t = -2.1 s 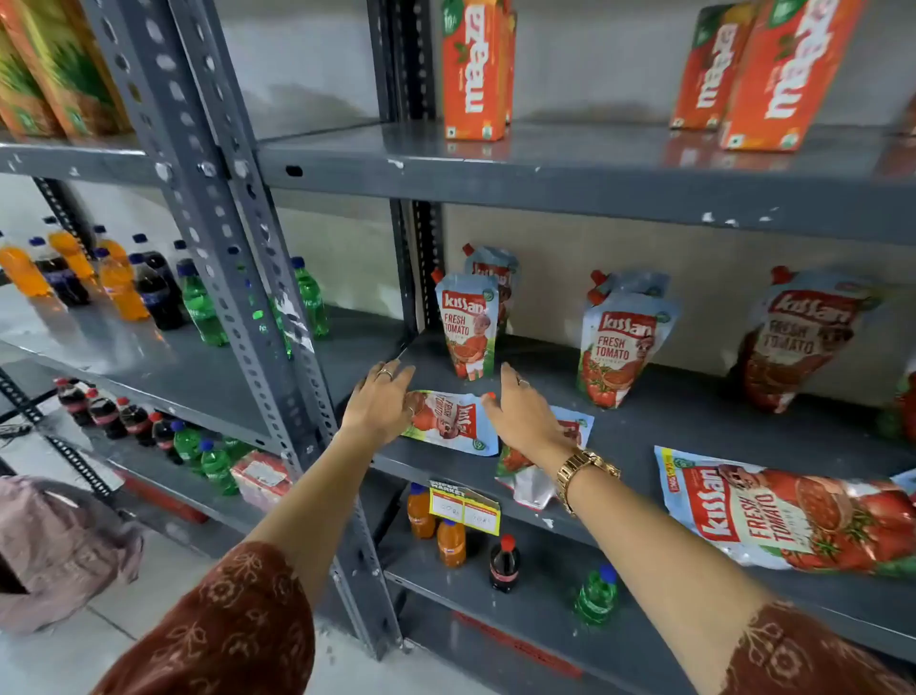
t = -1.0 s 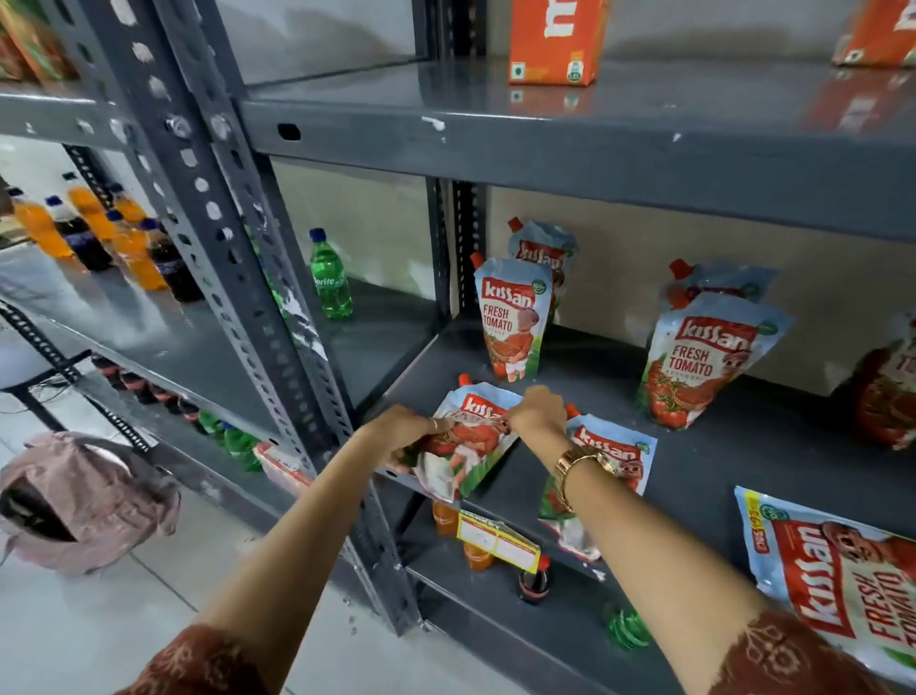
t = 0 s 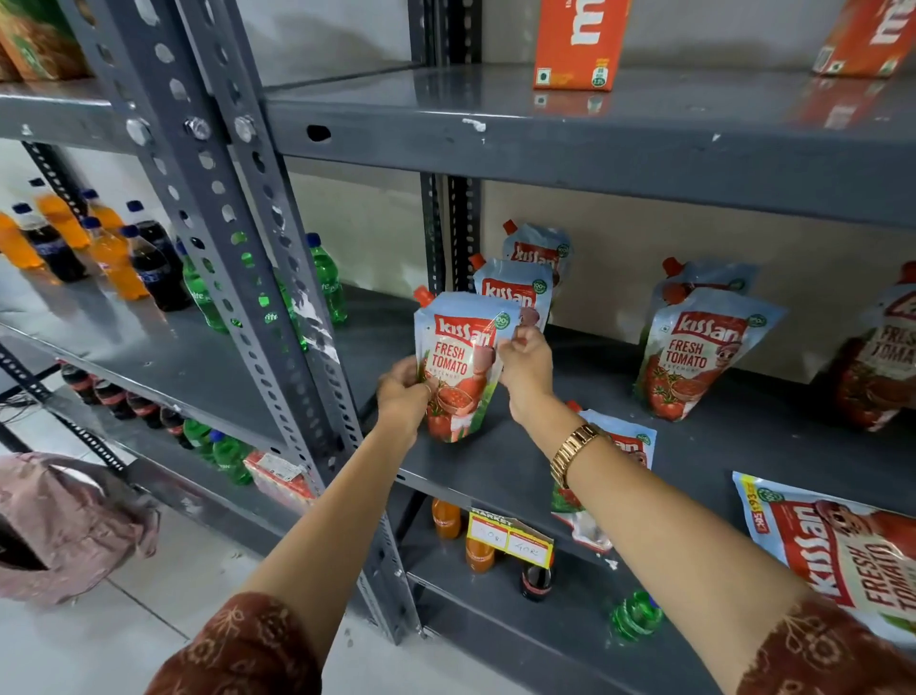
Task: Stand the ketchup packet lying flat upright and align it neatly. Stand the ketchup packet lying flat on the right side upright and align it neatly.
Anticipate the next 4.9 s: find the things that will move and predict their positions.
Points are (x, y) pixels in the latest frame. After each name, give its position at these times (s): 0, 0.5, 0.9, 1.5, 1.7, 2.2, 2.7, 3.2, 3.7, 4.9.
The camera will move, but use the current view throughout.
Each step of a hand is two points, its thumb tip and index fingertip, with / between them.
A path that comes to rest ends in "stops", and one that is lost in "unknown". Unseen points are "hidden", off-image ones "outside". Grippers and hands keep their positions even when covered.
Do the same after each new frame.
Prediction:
small Kissan ketchup pouch: (613, 461) (613, 461) (613, 461) (597, 475) (591, 459) (594, 398) stops
large Kissan ketchup pouch: (833, 552) (833, 552) (833, 552) (833, 552) (833, 552) (833, 552) (833, 552) (833, 552) (889, 564) (901, 509)
left hand: (432, 385)/(427, 363) (432, 384)/(420, 372) (517, 418)/(520, 420) (584, 446)/(557, 445) (571, 439)/(559, 439) (556, 394)/(550, 371) (554, 405)/(539, 401) (780, 546)/(785, 561) outside/(876, 611) (837, 468)/(833, 447)
right hand: (500, 344)/(501, 338) (514, 358)/(513, 351) (619, 398)/(614, 387) (641, 445)/(646, 444) (631, 426)/(637, 427) (627, 382)/(637, 375) (684, 410)/(680, 395) (868, 455)/(838, 439) (893, 517)/(877, 508) outside

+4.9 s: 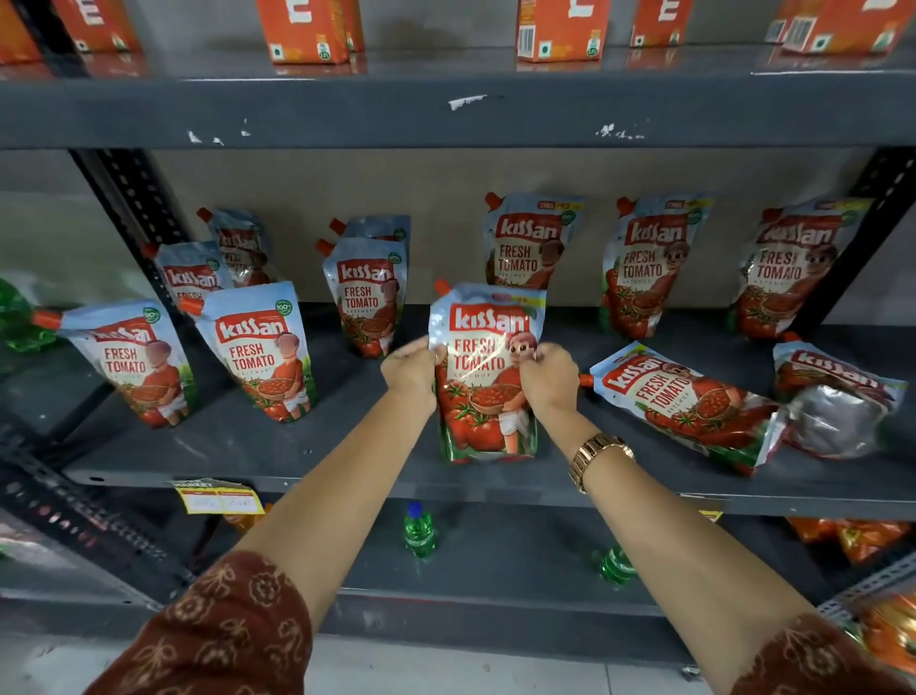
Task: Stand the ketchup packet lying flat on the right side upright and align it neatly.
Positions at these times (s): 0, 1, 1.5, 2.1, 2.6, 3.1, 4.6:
large Kissan ketchup pouch: (487, 373) (455, 373) stops
large Kissan ketchup pouch: (684, 406) (684, 406) (684, 406) (683, 404) (688, 405) (683, 395) (684, 356)
left hand: (446, 355)/(444, 341) (422, 396)/(435, 399) (559, 407)/(567, 402) (666, 416)/(657, 428) (679, 417)/(663, 416) (652, 402)/(652, 385) (763, 367)/(760, 345)
right hand: (526, 357)/(521, 365) (564, 375)/(568, 371) (674, 380)/(659, 382) (701, 382)/(708, 370) (690, 384)/(699, 386) (703, 376)/(693, 378) (846, 351)/(836, 336)

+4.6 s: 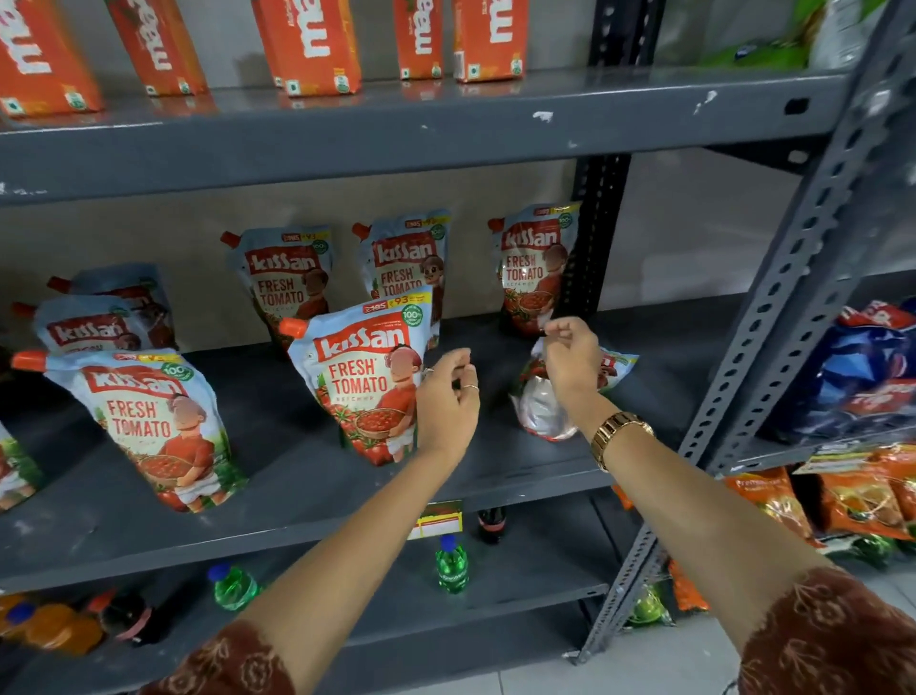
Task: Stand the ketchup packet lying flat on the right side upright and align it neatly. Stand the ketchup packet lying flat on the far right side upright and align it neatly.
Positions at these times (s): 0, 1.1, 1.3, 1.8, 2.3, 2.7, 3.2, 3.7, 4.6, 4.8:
large Kissan ketchup pouch: (366, 377) (366, 377) (366, 377) (366, 377) (366, 377) (366, 377) (366, 377) (366, 377) (403, 370) (424, 369)
large Kissan ketchup pouch: (561, 391) (575, 386) (587, 376) (592, 352) (597, 349) (586, 355) (594, 358) stops
left hand: (463, 369)/(465, 348) (553, 383)/(545, 386) (566, 391)/(563, 379) (564, 397)/(559, 358) (556, 369)/(560, 377) (552, 382)/(549, 381) (522, 388)/(519, 387) (381, 428)/(389, 419) (378, 405)/(378, 400) (397, 403)/(396, 396)
right hand: (551, 341)/(544, 328) (589, 394)/(579, 382) (602, 392)/(596, 372) (615, 384)/(620, 351) (645, 373)/(609, 368) (622, 377)/(591, 382) (628, 379)/(634, 374) (505, 387)/(502, 377) (449, 382)/(434, 393) (468, 381)/(453, 392)

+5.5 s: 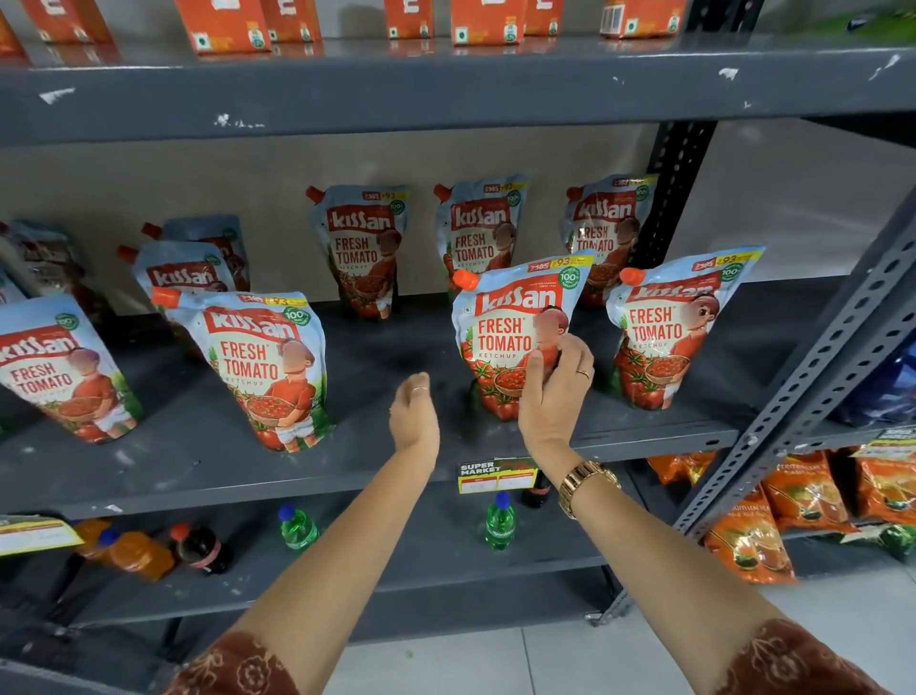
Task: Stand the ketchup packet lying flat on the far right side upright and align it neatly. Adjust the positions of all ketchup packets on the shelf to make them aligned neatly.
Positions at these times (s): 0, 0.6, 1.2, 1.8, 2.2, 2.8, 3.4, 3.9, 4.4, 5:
small Kissan ketchup pouch: (60, 370) (60, 370) (60, 370) (60, 370) (60, 370) (60, 370) (72, 374) (118, 379) (150, 377) (154, 373)
large Kissan ketchup pouch: (261, 368) (261, 368) (277, 365) (334, 359) (349, 359) stops
left hand: (416, 379)/(415, 376) (232, 425)/(243, 409) (249, 405)/(253, 389) (299, 405)/(299, 384) (212, 413)/(224, 413) outside/(5, 422) (10, 394)/(53, 391) (70, 400)/(101, 400) (102, 399)/(126, 397) outside
right hand: (536, 353)/(551, 343) (367, 383)/(376, 362) (324, 389)/(318, 401) (375, 380)/(368, 385) (342, 402)/(342, 406) (175, 394)/(182, 383) (119, 380)/(128, 384) (151, 395)/(147, 400) (186, 394)/(193, 392) (26, 410)/(49, 393)

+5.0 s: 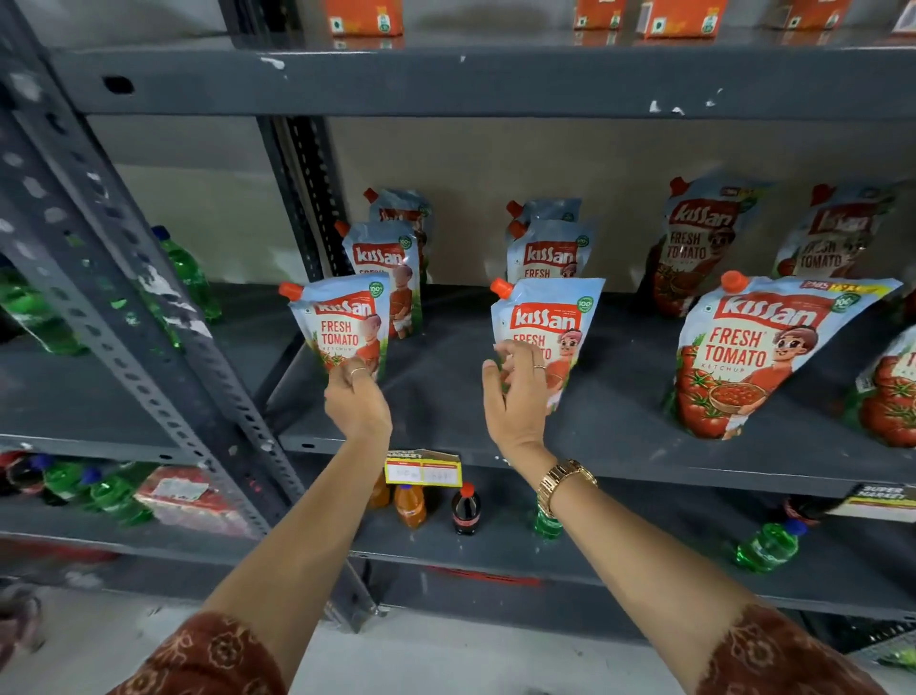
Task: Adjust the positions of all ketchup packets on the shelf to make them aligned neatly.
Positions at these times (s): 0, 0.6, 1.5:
left hand: (347, 364)/(352, 363) (298, 353)/(297, 356) (331, 361)/(330, 356)
right hand: (485, 360)/(489, 347) (390, 355)/(396, 339) (363, 379)/(380, 361)

